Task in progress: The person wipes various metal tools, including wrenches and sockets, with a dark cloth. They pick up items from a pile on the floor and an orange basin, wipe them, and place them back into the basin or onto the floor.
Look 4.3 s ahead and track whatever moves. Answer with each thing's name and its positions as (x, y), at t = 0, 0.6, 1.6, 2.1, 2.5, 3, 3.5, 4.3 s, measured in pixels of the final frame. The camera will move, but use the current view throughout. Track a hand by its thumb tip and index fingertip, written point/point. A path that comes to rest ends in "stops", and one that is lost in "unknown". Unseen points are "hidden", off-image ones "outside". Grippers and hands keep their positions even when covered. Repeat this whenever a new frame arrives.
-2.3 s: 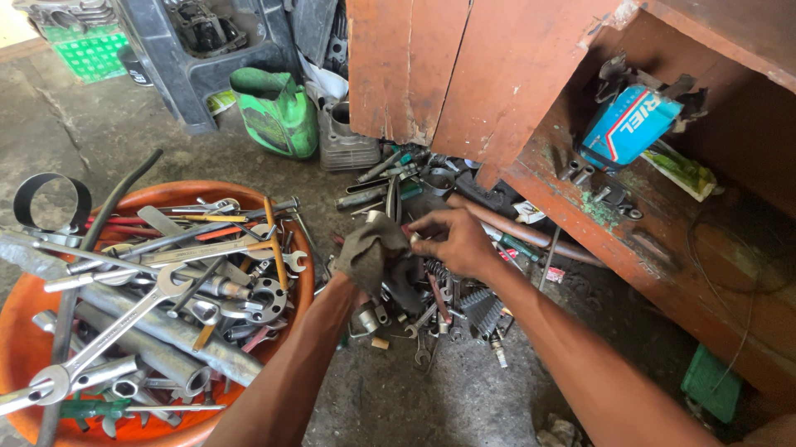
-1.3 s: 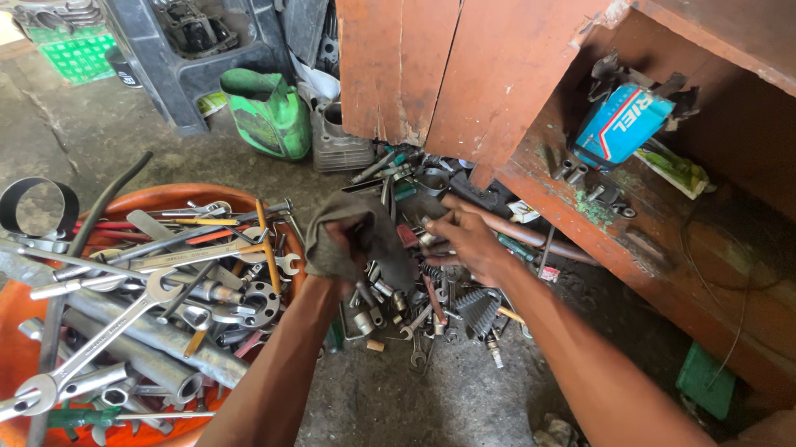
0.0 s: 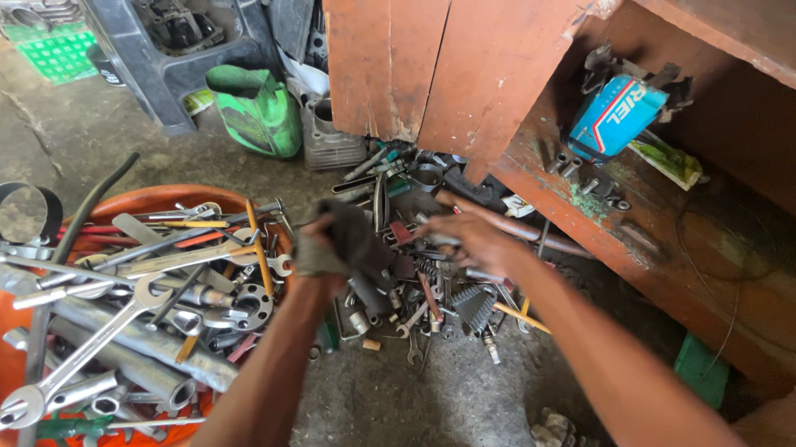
dark gray cloth: (346, 243) (353, 246) (380, 252) (378, 255) (383, 246) (390, 250) (391, 262) (327, 247)
small chrome socket: hidden hidden hidden hidden hidden hidden (391, 236) (410, 250)
left hand: (329, 209)/(347, 209) (331, 220)/(359, 213) (362, 219)/(381, 219) (355, 227)/(386, 223) (378, 215)/(389, 218) (390, 230)/(401, 225) (377, 227)/(390, 228) (300, 201)/(324, 210)
right hand: (433, 225)/(420, 235) (555, 172)/(569, 159) (456, 268)/(465, 253) (454, 240)/(470, 250) (412, 228)/(412, 224) (422, 237)/(427, 237) (428, 244)/(423, 240) (427, 254)/(416, 246)

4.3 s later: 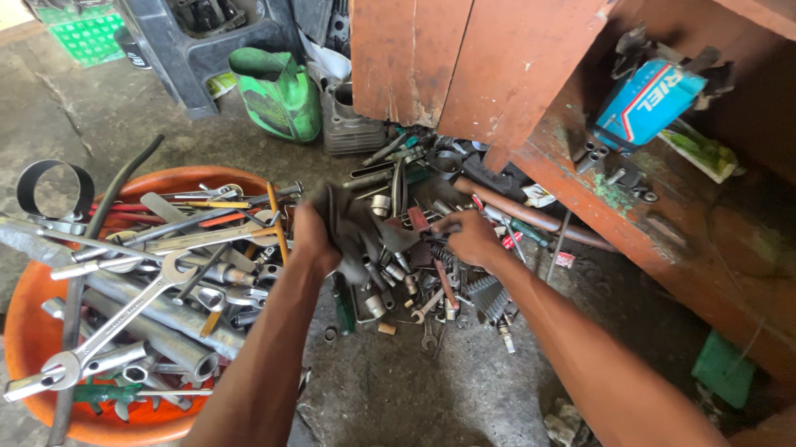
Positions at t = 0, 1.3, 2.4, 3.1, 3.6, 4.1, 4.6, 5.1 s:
dark gray cloth: (348, 228) (418, 240) (435, 230) (399, 226) (412, 236) (389, 228) (382, 228) (387, 217)
small chrome socket: (429, 235) hidden (407, 227) hidden hidden (400, 228) (439, 225) (418, 227)
left hand: (323, 182)/(346, 191) (399, 197)/(413, 208) (400, 201)/(428, 207) (390, 226)/(396, 220) (392, 239)/(398, 224) (377, 227)/(387, 224) (363, 202)/(388, 192) (388, 204)/(399, 190)
right hand: (446, 240)/(436, 231) (427, 210)/(430, 189) (466, 206)/(471, 212) (416, 221)/(412, 215) (442, 227)/(432, 213) (395, 238)/(399, 221) (434, 235)/(434, 220) (421, 223)/(420, 224)

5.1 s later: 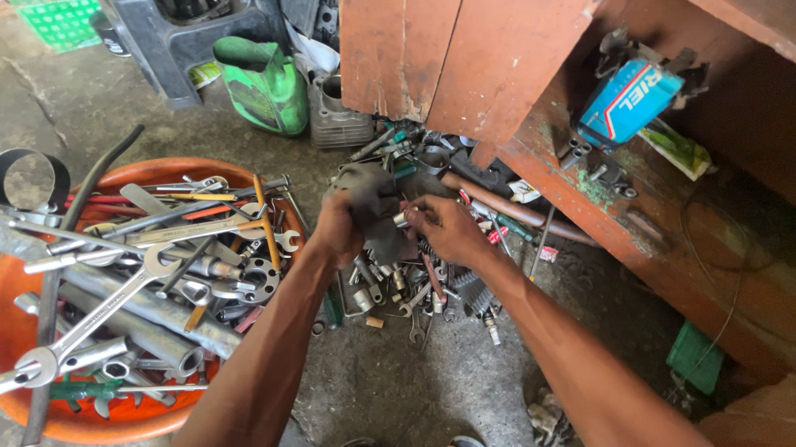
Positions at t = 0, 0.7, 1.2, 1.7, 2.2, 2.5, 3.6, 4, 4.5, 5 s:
dark gray cloth: (372, 209) (370, 185) (377, 226) (372, 218) (368, 212) (375, 217) (361, 227) (362, 260) (347, 248) (329, 209)
small chrome socket: (403, 219) (410, 225) (406, 203) (432, 211) (413, 223) (411, 226) (399, 221) (323, 233) hidden hidden
left hand: (373, 196)/(384, 182) (387, 199)/(383, 173) (349, 185)/(358, 190) (337, 189)/(372, 180) (338, 189)/(369, 181) (355, 189)/(386, 187) (328, 204)/(369, 198) (339, 209)/(368, 209) (323, 210)/(351, 213) (298, 201)/(330, 182)
right hand: (406, 215)/(406, 216) (411, 210)/(412, 231) (407, 202)/(400, 202) (438, 198)/(421, 190) (408, 232)/(406, 218) (408, 232)/(407, 219) (401, 211)/(397, 219) (329, 227)/(324, 219) (338, 199)/(340, 190) (386, 276)/(381, 259)

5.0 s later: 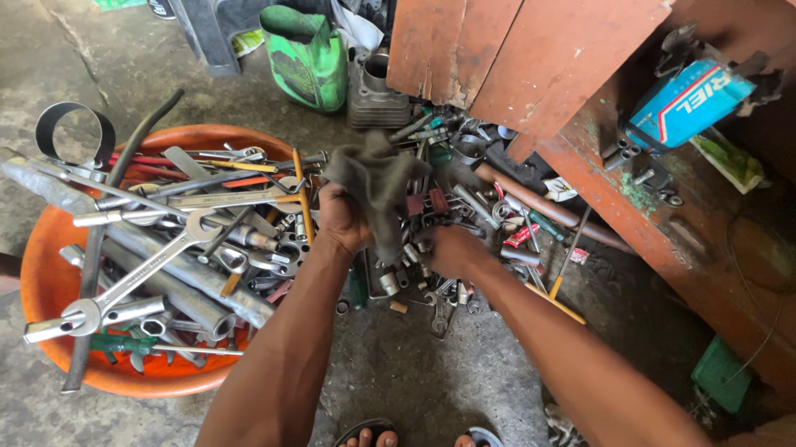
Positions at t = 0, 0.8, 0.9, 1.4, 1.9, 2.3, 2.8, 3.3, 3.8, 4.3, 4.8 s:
dark gray cloth: (376, 186) (405, 207) (426, 217) (432, 220) (429, 234) (429, 225) (421, 229) (416, 226) (417, 211) (396, 207) (415, 215)
small chrome socket: hidden (461, 188) (436, 202) (434, 206) (432, 210) (431, 214) (421, 210) (424, 212) (427, 213) (430, 214) (454, 211)
left hand: (346, 174)/(379, 159) (385, 175)/(413, 176) (415, 189)/(438, 189) (427, 199)/(445, 200) (429, 196)/(447, 204) (429, 199)/(447, 198) (421, 200)/(434, 202) (406, 194)/(425, 204) (426, 215)/(433, 199) (424, 198)/(437, 195) (401, 202)/(413, 199)
right hand: (421, 260)/(417, 242) (473, 193)/(473, 188) (480, 174)/(474, 172) (459, 213)/(452, 208) (452, 221)/(444, 227) (454, 226)/(452, 236) (454, 230)/(451, 234) (445, 228)/(444, 227) (445, 215)/(449, 202) (429, 228)/(438, 208) (448, 222)/(454, 209)

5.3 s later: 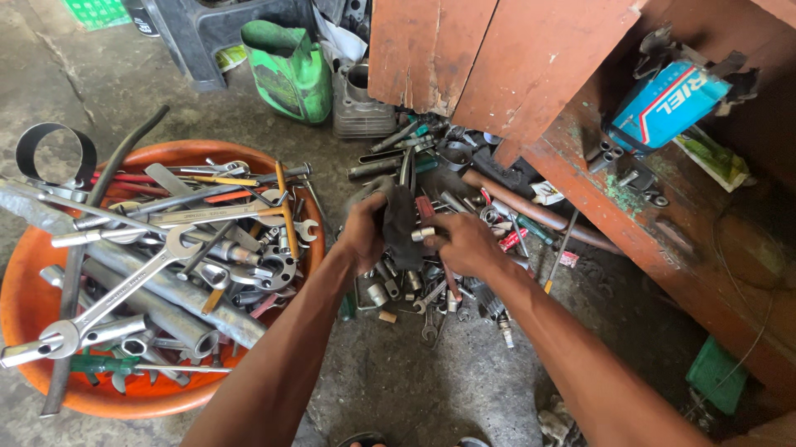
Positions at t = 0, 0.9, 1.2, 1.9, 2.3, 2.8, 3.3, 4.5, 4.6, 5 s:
dark gray cloth: (396, 220) (405, 188) (412, 207) (390, 211) (393, 205) (407, 180) (422, 196) (394, 186) (396, 180) (421, 183)
small chrome socket: (423, 233) (443, 227) (432, 228) (447, 215) (426, 227) hidden hidden (436, 211) (436, 210) (441, 223)
left hand: (386, 197)/(400, 202) (433, 210)/(437, 194) (405, 199)/(418, 196) (353, 181)/(380, 183) (374, 186)/(393, 187) (433, 202)/(434, 183) (432, 221)/(440, 204) (396, 177)/(401, 177) (406, 182)/(409, 182) (424, 202)/(430, 183)
right hand: (427, 242)/(425, 227) (447, 215)/(459, 232) (437, 212)/(443, 238) (451, 218)/(444, 213) (429, 229)/(429, 220) (447, 199)/(441, 222) (445, 209)/(443, 227) (439, 211)/(432, 209) (441, 205)/(434, 215) (449, 210)/(444, 226)

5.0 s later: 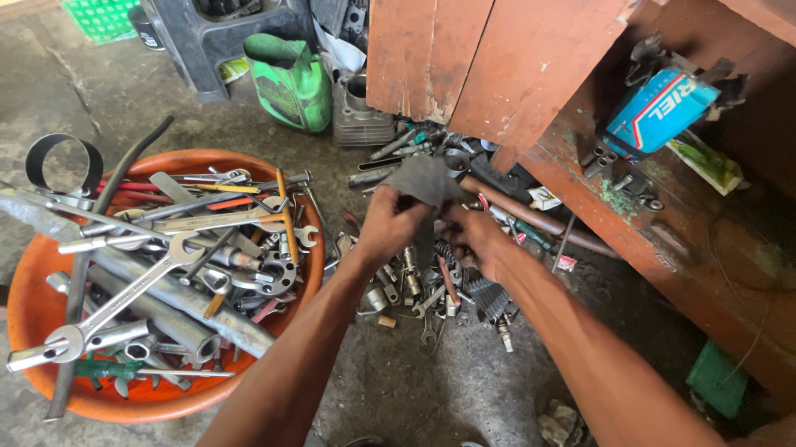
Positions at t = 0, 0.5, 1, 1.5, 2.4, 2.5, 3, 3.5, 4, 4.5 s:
dark gray cloth: (422, 186) (372, 227) (369, 227) (380, 218) (394, 225) (411, 237) (415, 239) (411, 237) (408, 220) (394, 219)
small chrome socket: (442, 226) (392, 212) hidden hidden hidden hidden hidden hidden hidden hidden
left hand: (425, 204)/(431, 186) (365, 204)/(390, 201) (365, 218)/(375, 217) (361, 198)/(377, 198) (392, 197)/(415, 209) (407, 203)/(428, 210) (404, 204)/(424, 206) (401, 194)/(421, 204) (398, 204)/(404, 192) (374, 187)/(403, 194)
right hand: (449, 213)/(445, 229) (389, 198)/(392, 214) (401, 200)/(419, 202) (431, 295)/(419, 277) (433, 224)/(432, 190) (421, 235)/(424, 185) (433, 244)/(424, 234) (432, 246)/(421, 241) (437, 196)/(439, 194) (438, 206)/(441, 193)

